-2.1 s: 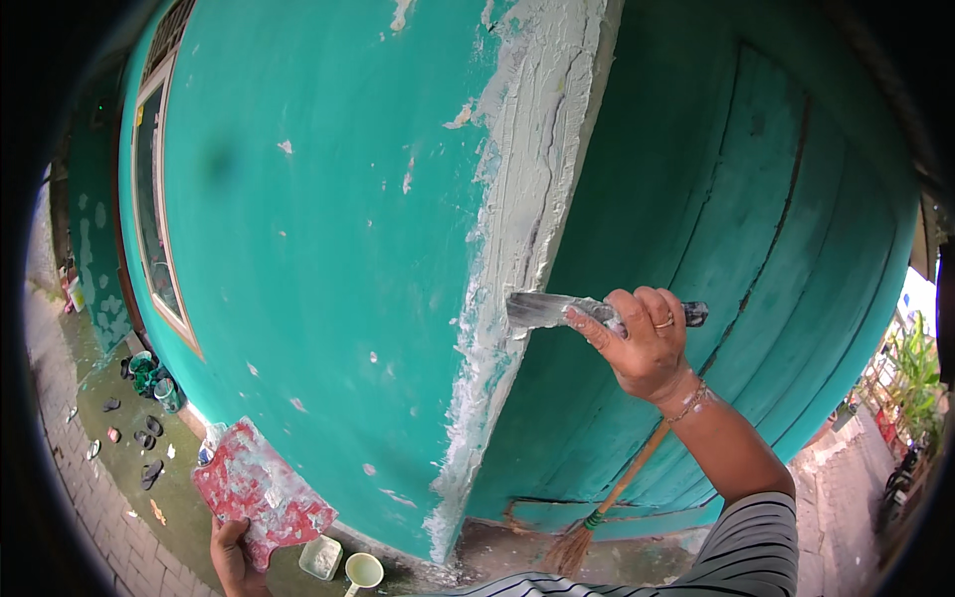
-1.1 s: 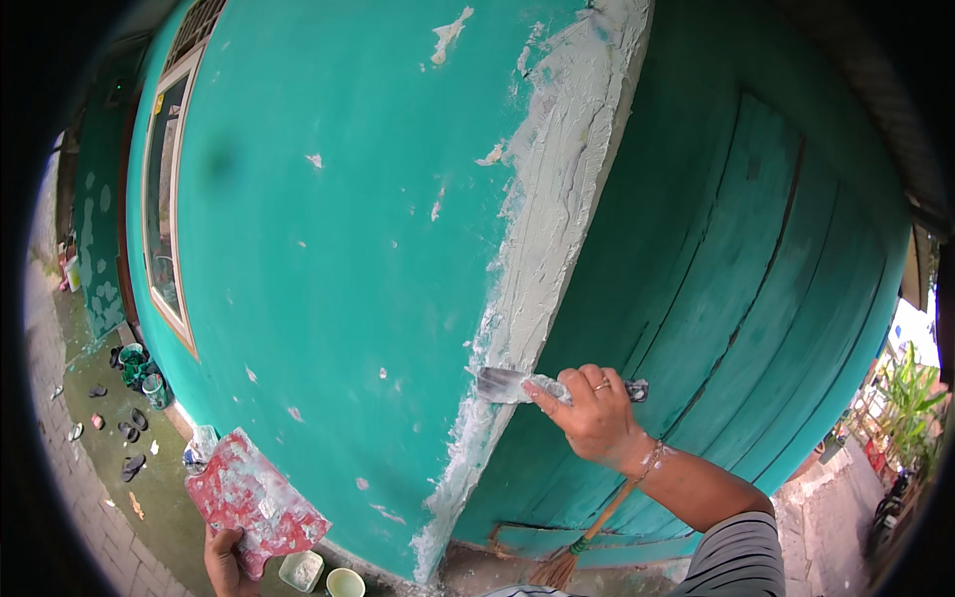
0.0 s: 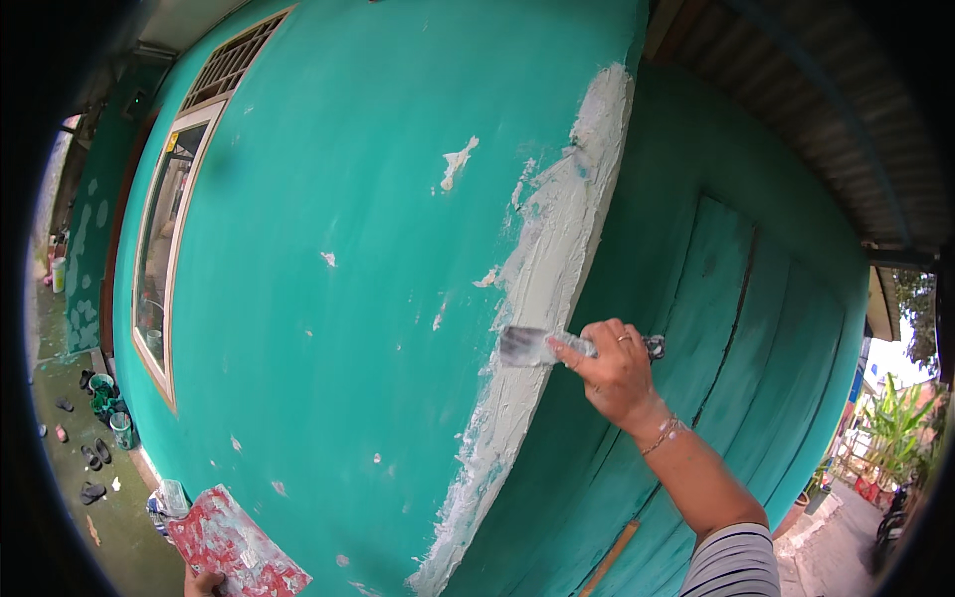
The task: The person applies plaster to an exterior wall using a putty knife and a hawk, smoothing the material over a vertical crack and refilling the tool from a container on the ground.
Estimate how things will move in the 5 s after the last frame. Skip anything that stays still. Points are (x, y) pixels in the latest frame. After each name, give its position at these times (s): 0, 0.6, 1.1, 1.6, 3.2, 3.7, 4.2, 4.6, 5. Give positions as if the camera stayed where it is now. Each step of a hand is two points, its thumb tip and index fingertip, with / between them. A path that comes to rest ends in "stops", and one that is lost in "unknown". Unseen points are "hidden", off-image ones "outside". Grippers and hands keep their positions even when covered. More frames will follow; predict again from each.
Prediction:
metal putty knife with dark handle: (567, 346) (573, 337) (644, 149) (616, 268) (655, 105) (669, 100) (661, 107) (637, 156) (648, 95)
wide red plastic plaster scraper (hawk): (234, 549) (223, 547) (226, 541) (212, 542) (217, 523) (216, 523) (211, 523) (215, 521) (217, 528)
left hand: (214, 566)/(213, 557) (207, 563)/(215, 570) (213, 563)/(222, 573) (203, 568)/(210, 577) (214, 553)/(217, 548) (207, 550)/(217, 551) (204, 551)/(207, 553) (211, 546)/(216, 538) (210, 555)/(218, 563)
right hand: (588, 355)/(556, 338) (598, 336)/(569, 325) (655, 164)/(634, 146) (637, 284)/(619, 255) (659, 127)/(655, 100) (682, 115)/(663, 92) (669, 129)/(662, 106) (637, 175)/(638, 152) (660, 108)/(645, 90)

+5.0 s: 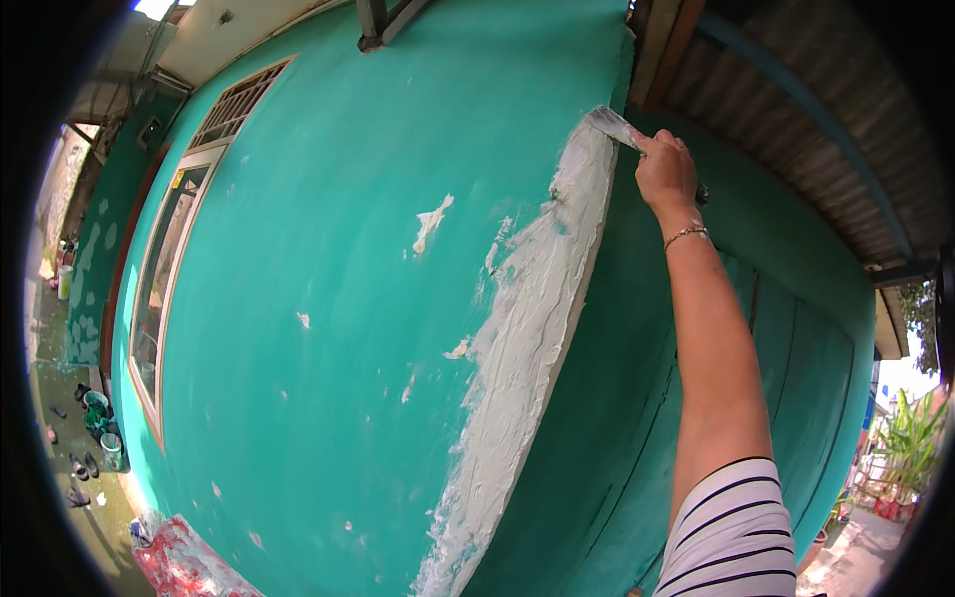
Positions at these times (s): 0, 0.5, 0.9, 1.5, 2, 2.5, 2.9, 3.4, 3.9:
metal putty knife with dark handle: (636, 140) (643, 138) (644, 148) (632, 216) (614, 245) (602, 291) (618, 192) (641, 154) (597, 330)
wide red plastic plaster scraper (hawk): (185, 566) (184, 558) (178, 566) (187, 570) (190, 576) (194, 576) (192, 582) (187, 579) (174, 584)
left hand: (177, 588)/(184, 596) (178, 585)/(179, 581) (173, 590)/(174, 585) (180, 594)/outside outside outside outside outside outside/(166, 593)
right hand: (649, 153)/(633, 135) (652, 160)/(647, 134) (638, 180)/(643, 146) (630, 253)/(628, 216) (609, 277)/(611, 240) (599, 312)/(603, 281) (613, 227)/(615, 194) (654, 194)/(646, 157) (629, 340)/(598, 311)

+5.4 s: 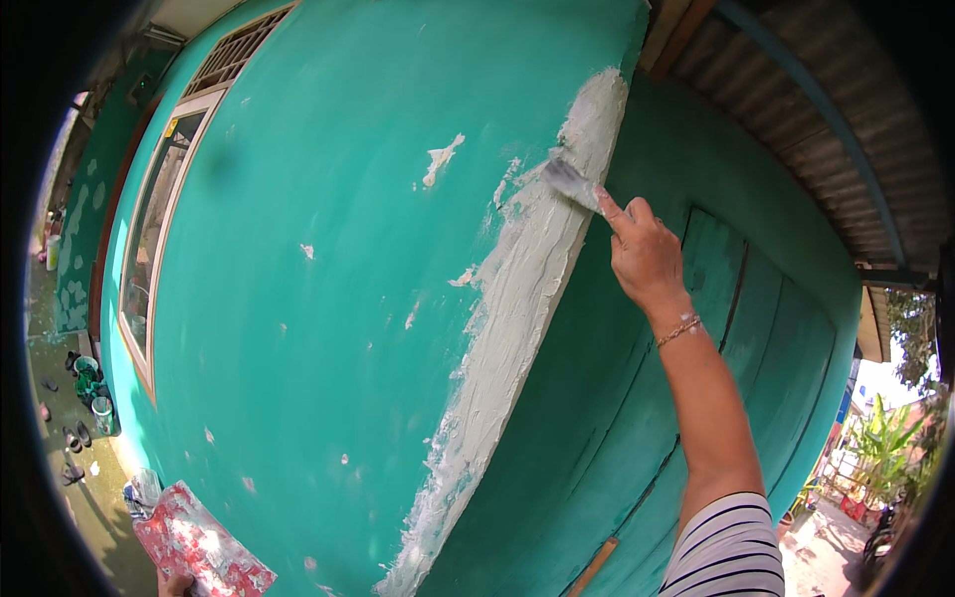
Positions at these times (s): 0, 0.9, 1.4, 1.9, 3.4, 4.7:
metal putty knife with dark handle: (597, 199) (492, 451) (605, 345) (607, 331) (569, 372) (601, 218)
wide red plastic plaster scraper (hawk): (200, 546) (164, 545) (189, 539) (193, 566) (211, 578) (205, 562)
left hand: (180, 566)/(184, 560) (142, 566)/(137, 527) (163, 551)/(163, 539) (175, 583)/(178, 576) outside/(180, 566) (187, 579)/(191, 586)
right hand: (622, 230)/(598, 196) (523, 474)/(492, 437) (597, 371)/(604, 348) (604, 351)/(609, 340) (571, 385)/(560, 378) (614, 244)/(605, 215)

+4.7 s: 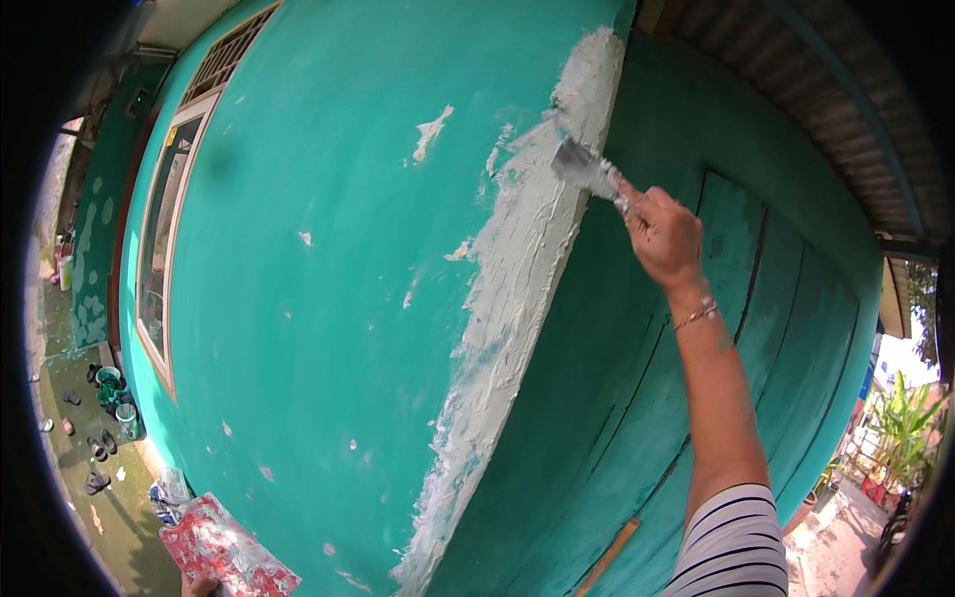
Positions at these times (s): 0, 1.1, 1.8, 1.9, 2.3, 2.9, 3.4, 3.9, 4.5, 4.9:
metal putty knife with dark handle: (610, 182) (551, 275) (581, 207) (611, 139) (635, 173) (518, 412) (457, 591) outside outside outside
wide red plastic plaster scraper (hawk): (224, 551) (212, 542) (209, 535) (221, 528) (263, 538) (232, 591) (210, 554) (504, 257) (480, 364) (415, 547)
left hand: (205, 568)/(209, 575) (200, 561)/(209, 575) (203, 560)/(214, 571) (214, 552)/(224, 563) (249, 566)/(234, 529) outside/(202, 579) (192, 571)/(184, 540) (402, 283)/(480, 254) (424, 394)/(494, 376) (382, 565)/(424, 561)
right hand: (626, 209)/(614, 179) (575, 290)/(551, 265) (602, 224)/(585, 193) (622, 154)/(619, 128) (638, 191)/(646, 165) (534, 434)/(536, 410) outside/(475, 595) outside outside outside

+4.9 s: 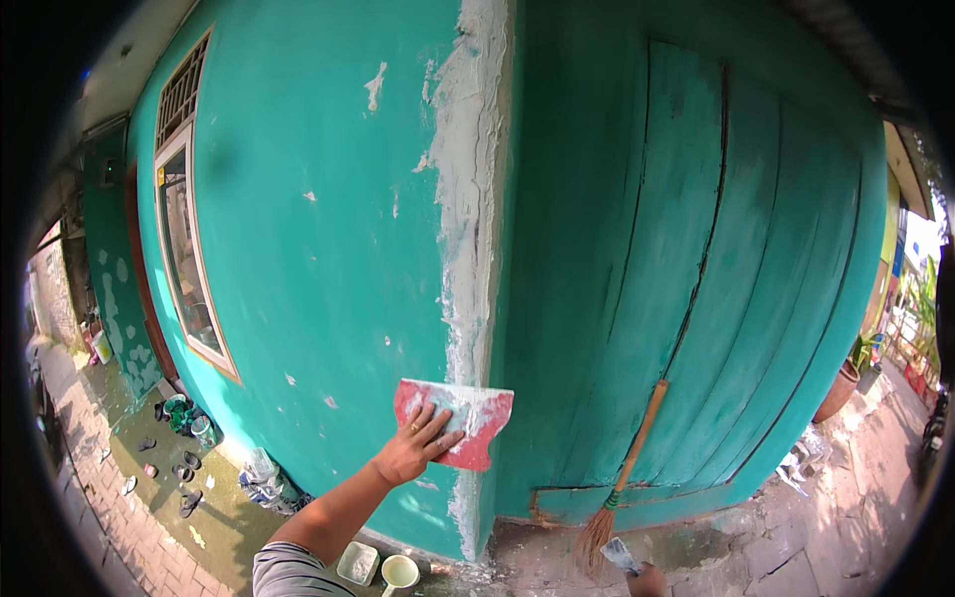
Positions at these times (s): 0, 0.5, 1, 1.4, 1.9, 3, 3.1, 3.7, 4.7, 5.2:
metal putty knife with dark handle: (630, 566) (643, 555) (611, 591) (597, 581) (603, 433) (521, 300) (531, 291) (548, 158) (537, 176) (538, 81)
wide red plastic plaster scraper (hawk): (452, 422) (455, 46) (465, 220) (444, 422) (342, 209) (401, 178) (400, 179) (382, 170) (283, 469) (300, 488)
left hand: (429, 446)/(460, 432) (413, 75)/(463, 41) (430, 247)/(480, 224) (422, 445)/(450, 430) (356, 272)/(356, 237) (395, 205)/(411, 170) (395, 207)/(411, 171) (373, 191)/(384, 157) (277, 496)/(267, 483) (295, 515)/(281, 490)
right hand: (629, 576)/(639, 568) (644, 570)/(649, 573) (610, 596)/outside (595, 587)/(602, 594) (601, 463)/(601, 435) (522, 328)/(525, 287) (529, 323)/(532, 283) (548, 198)/(549, 160) (575, 190)/(546, 171) (570, 90)/(540, 81)

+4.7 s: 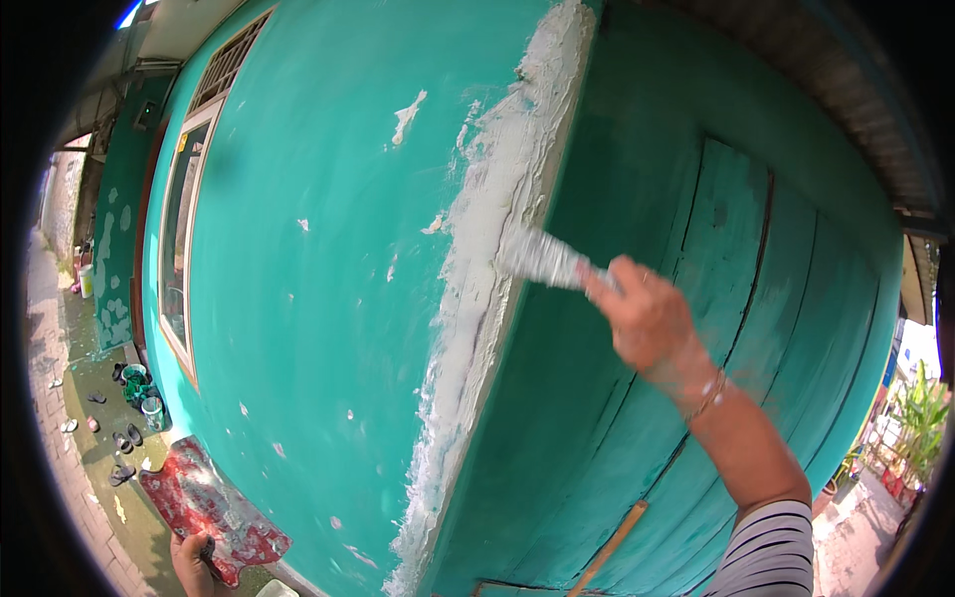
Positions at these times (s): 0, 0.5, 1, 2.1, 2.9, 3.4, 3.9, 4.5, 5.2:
metal putty knife with dark handle: (576, 273) (602, 157) (616, 140) (629, 75) (637, 34) (650, 65) (647, 83) (600, 68) (604, 81)
wide red plastic plaster scraper (hawk): (210, 509) (226, 532) (209, 533) (182, 502) (177, 499) (184, 489) (192, 482) (199, 490) (202, 497)
left hand: (198, 535)/(192, 516) (215, 558)/(206, 526) (205, 557)/(195, 527) (198, 532)/(195, 521) (192, 528)/(190, 516) (190, 523)/(186, 505) (192, 512)/(191, 500) (198, 514)/(200, 508) (205, 525)/(207, 514)
right hand: (617, 300)/(588, 269) (636, 177)/(604, 159) (643, 161)/(614, 140) (656, 91)/(633, 70) (634, 62)/(637, 41) (646, 87)/(643, 69) (649, 111)/(646, 90) (621, 116)/(607, 71) (632, 121)/(611, 88)

